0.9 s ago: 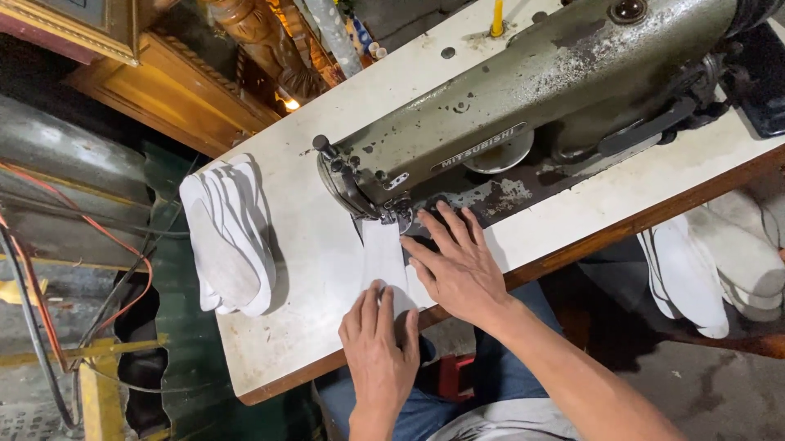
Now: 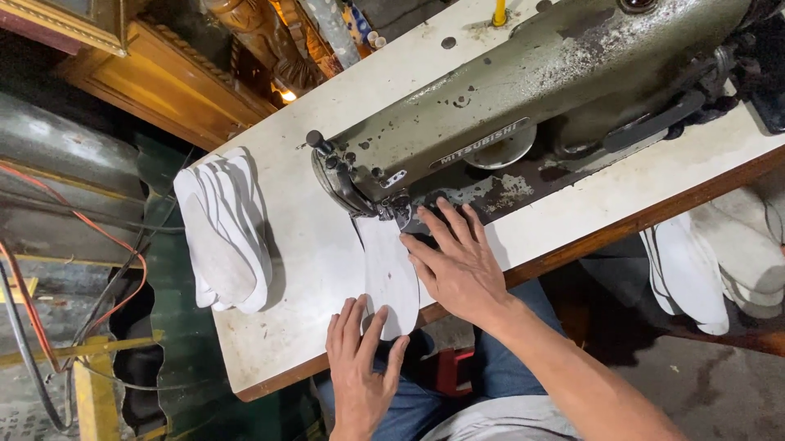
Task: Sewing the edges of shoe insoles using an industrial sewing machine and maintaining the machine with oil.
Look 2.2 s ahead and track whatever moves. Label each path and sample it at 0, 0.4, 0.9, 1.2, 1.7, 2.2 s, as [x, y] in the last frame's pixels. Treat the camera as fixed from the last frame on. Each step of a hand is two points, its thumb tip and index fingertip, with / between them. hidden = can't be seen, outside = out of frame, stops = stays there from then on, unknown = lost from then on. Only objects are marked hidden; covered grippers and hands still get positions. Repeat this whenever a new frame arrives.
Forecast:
white shoe insole: [388, 260] [386, 258] [385, 249] [385, 244] stops
left hand: [404, 340]/[385, 309] [400, 334]/[384, 306] [397, 325]/[384, 300] [397, 316]/[384, 293] [397, 306]/[381, 277] [398, 297]/[380, 264]
right hand: [414, 256]/[403, 239] [414, 256]/[402, 238] [415, 256]/[403, 238] [416, 257]/[404, 237] [417, 257]/[407, 239] [487, 320]/[480, 295]

